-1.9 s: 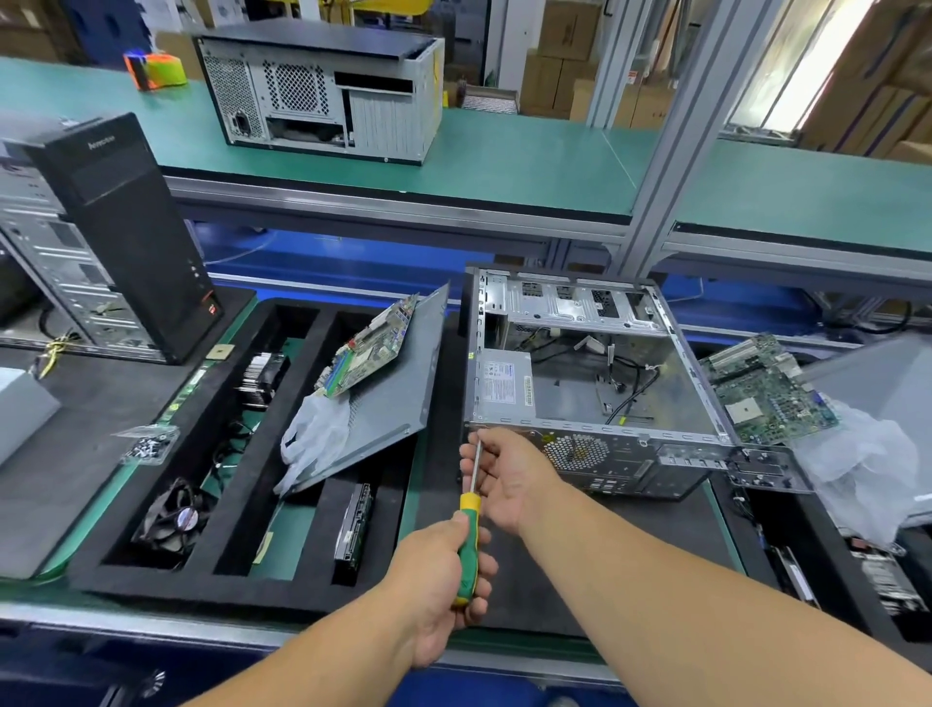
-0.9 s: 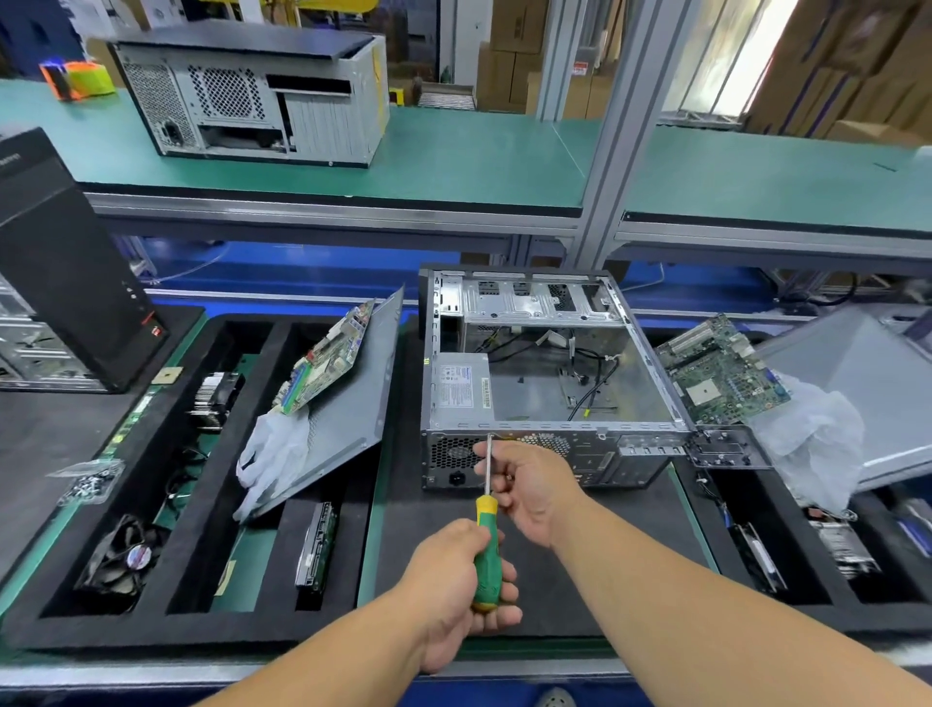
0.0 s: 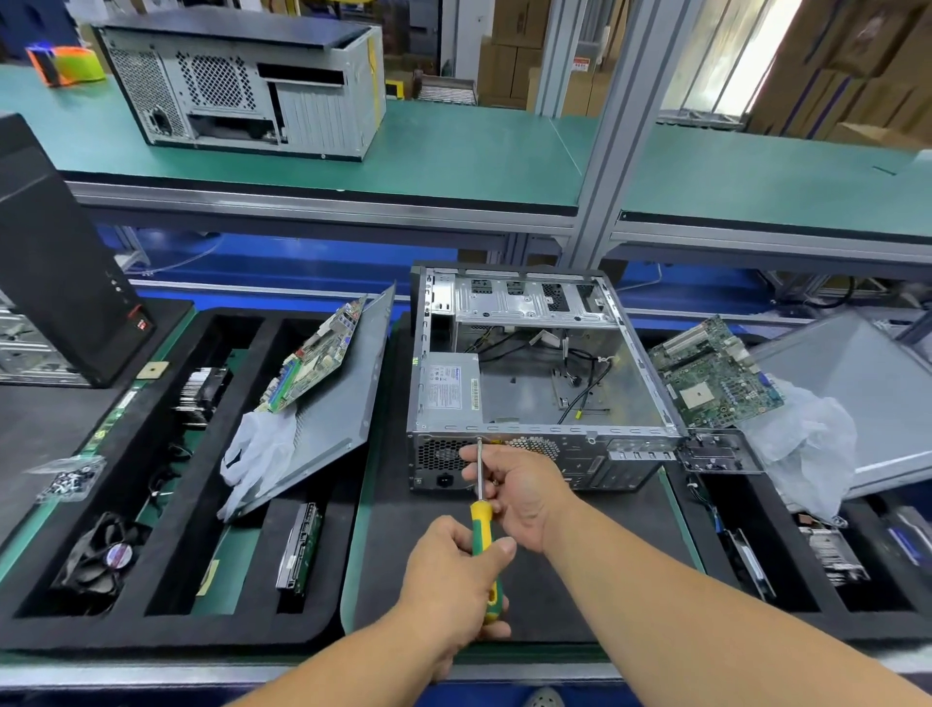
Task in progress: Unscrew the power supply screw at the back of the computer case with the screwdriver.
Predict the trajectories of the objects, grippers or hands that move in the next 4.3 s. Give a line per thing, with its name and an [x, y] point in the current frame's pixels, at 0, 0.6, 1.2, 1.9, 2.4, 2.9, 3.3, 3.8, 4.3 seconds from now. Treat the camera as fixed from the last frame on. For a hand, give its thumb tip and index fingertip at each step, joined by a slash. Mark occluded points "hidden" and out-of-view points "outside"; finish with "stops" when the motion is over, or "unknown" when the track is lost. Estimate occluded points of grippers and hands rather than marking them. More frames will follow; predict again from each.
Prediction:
left hand: [507, 541]/[474, 553] [480, 515]/[483, 555] [484, 517]/[465, 545] [495, 517]/[500, 536] [484, 522]/[506, 541] [504, 511]/[499, 542] [472, 513]/[513, 546] [476, 520]/[514, 555] [490, 533]/[488, 559]

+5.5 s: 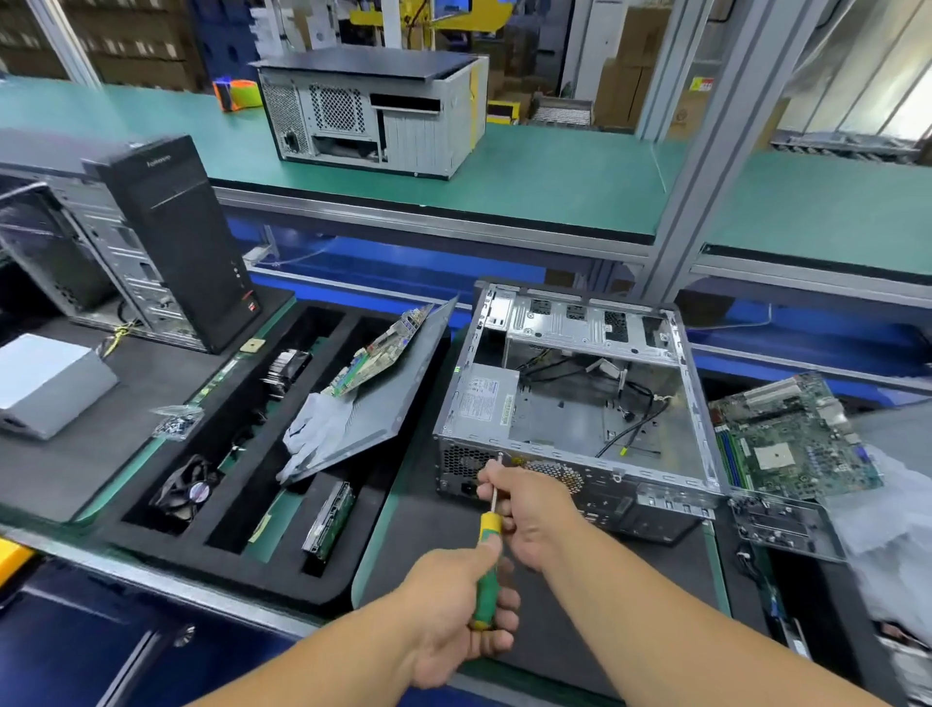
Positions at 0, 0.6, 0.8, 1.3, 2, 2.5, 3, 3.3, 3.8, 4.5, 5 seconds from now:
green and yellow screwdriver: [489, 536] [488, 543] [480, 538] [483, 536] [490, 539] [485, 537] [481, 530] [478, 530] [479, 532] [454, 551] [432, 550]
left hand: [498, 539]/[510, 576] [472, 536]/[508, 577] [498, 552]/[487, 566] [464, 527]/[499, 565] [472, 539]/[507, 578] [467, 537]/[504, 581] [484, 551]/[483, 571] [476, 548]/[478, 570] [467, 544]/[482, 573] [428, 556]/[452, 596] [413, 582]/[426, 589]
right hand: [487, 467]/[480, 481] [495, 464]/[483, 477] [482, 461]/[488, 474] [490, 468]/[475, 471] [493, 465]/[481, 474] [491, 461]/[472, 471] [486, 454]/[483, 465] [490, 461]/[481, 463] [488, 461]/[484, 464] [515, 510]/[516, 508] [442, 505]/[429, 517]

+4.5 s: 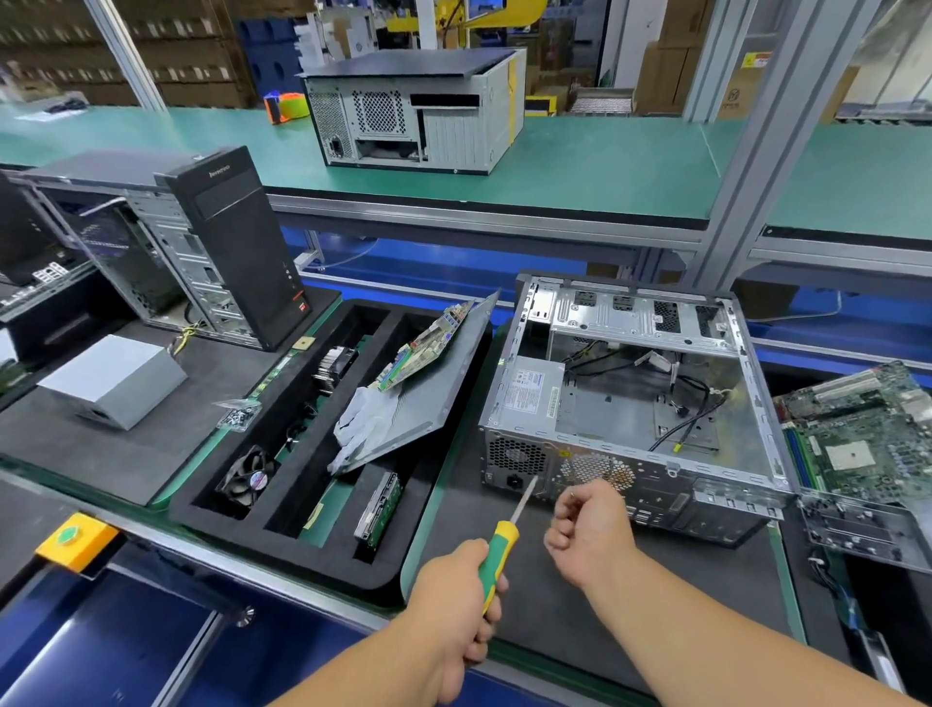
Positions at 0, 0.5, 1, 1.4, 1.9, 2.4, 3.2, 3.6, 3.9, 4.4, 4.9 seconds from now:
green and yellow screwdriver: [502, 542] [479, 541] [474, 545] stops
left hand: [477, 546]/[502, 587] [461, 572]/[475, 580] [471, 566]/[462, 580] [484, 574]/[450, 572] [486, 575]/[448, 566] [479, 567]/[450, 566] [478, 558]/[466, 580] [463, 562]/[460, 578] [455, 551]/[467, 574] [440, 549]/[464, 578] [444, 554]/[465, 576]
right hand: [563, 504]/[565, 502] [488, 498]/[475, 509] [481, 504]/[470, 513] [483, 499]/[468, 510] [484, 506]/[468, 506] [481, 506]/[468, 506] [479, 502]/[472, 509] [472, 498]/[472, 506] stops

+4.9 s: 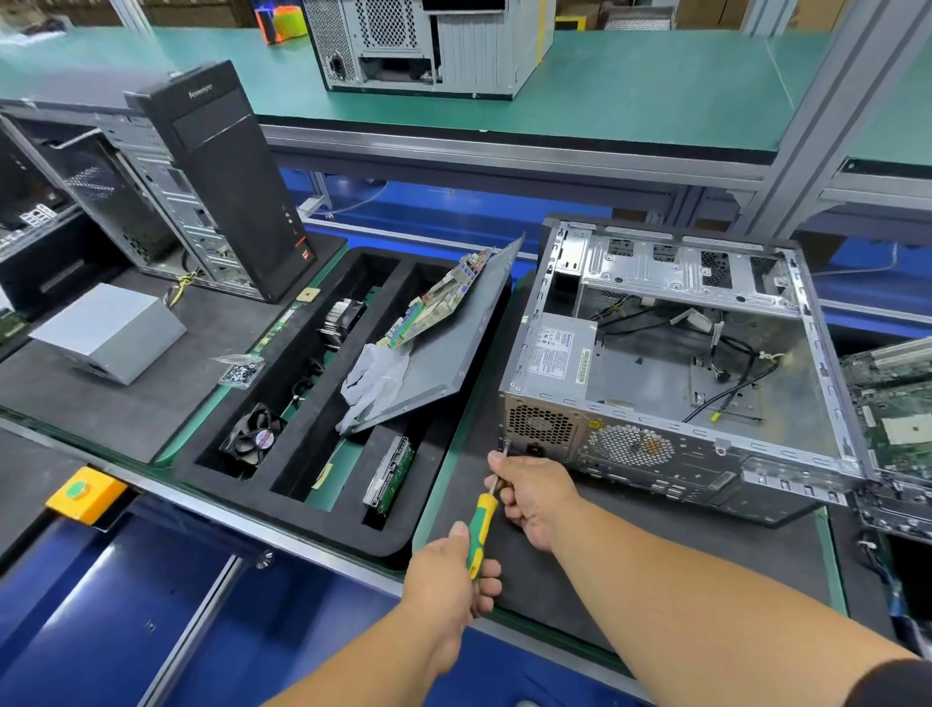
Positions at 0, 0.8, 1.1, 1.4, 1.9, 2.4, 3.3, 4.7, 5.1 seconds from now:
left hand: [459, 525]/[481, 547] [477, 521]/[473, 537] [472, 534]/[465, 554] [476, 524]/[488, 547] [456, 527]/[477, 550] [473, 529]/[476, 550] [457, 526]/[497, 560] [464, 534]/[480, 560] [461, 540]/[477, 562]

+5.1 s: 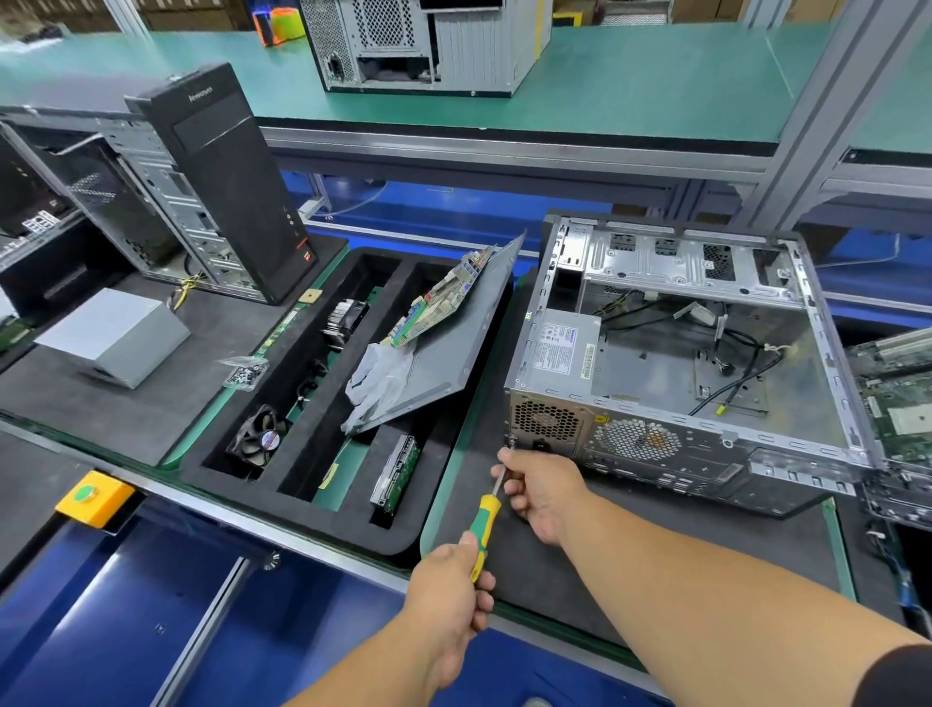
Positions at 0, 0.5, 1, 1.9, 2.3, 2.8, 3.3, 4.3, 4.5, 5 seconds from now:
green and yellow screwdriver: [486, 513] [487, 511] [486, 508] [483, 510] [485, 510] [481, 508] [482, 512] [529, 525] [546, 534] [553, 528]
left hand: [469, 537]/[485, 559] [473, 533]/[486, 554] [495, 529]/[483, 543] [480, 535]/[479, 550] [439, 522]/[493, 557] [478, 534]/[475, 547] [473, 537]/[476, 548] [505, 555]/[507, 567] [526, 572]/[535, 575] [548, 555]/[542, 565]
right hand: [500, 458]/[497, 463] [498, 456]/[497, 458] [496, 453]/[499, 463] [499, 446]/[501, 459] [505, 458]/[497, 456] [495, 458]/[497, 464] [493, 458]/[497, 466] [562, 489]/[540, 487] [560, 491]/[549, 496] [562, 489]/[554, 493]

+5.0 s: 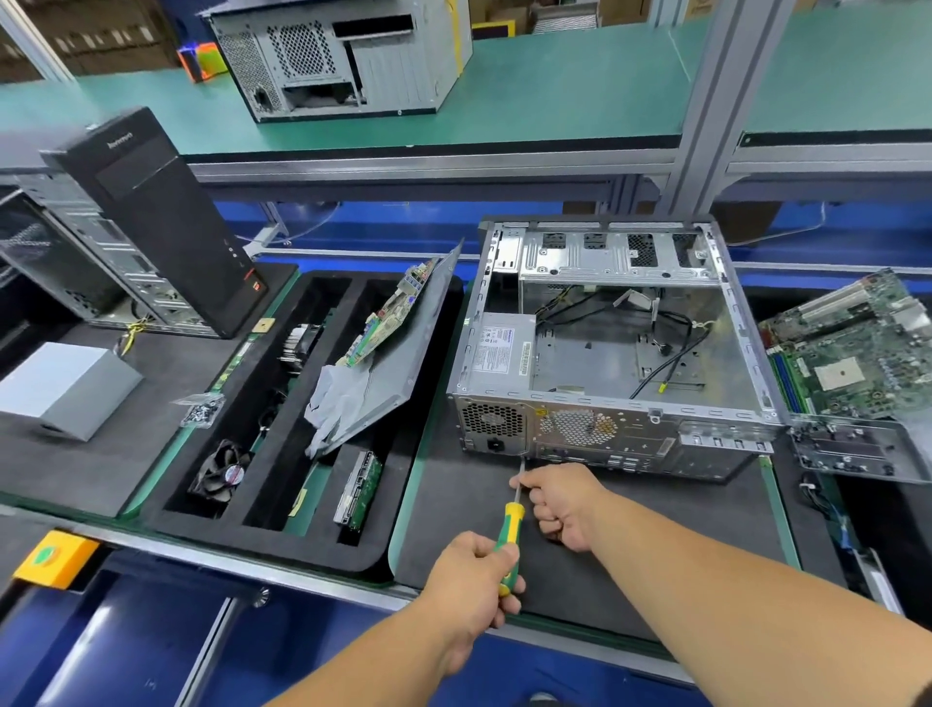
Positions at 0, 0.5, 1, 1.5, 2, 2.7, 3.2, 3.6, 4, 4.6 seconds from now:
left hand: [507, 549]/[503, 559] [520, 559]/[487, 551] [499, 539]/[496, 556] [496, 527]/[507, 548] [500, 534]/[500, 554] [506, 541]/[493, 552] [512, 534]/[499, 549] [511, 541]/[496, 551] stops

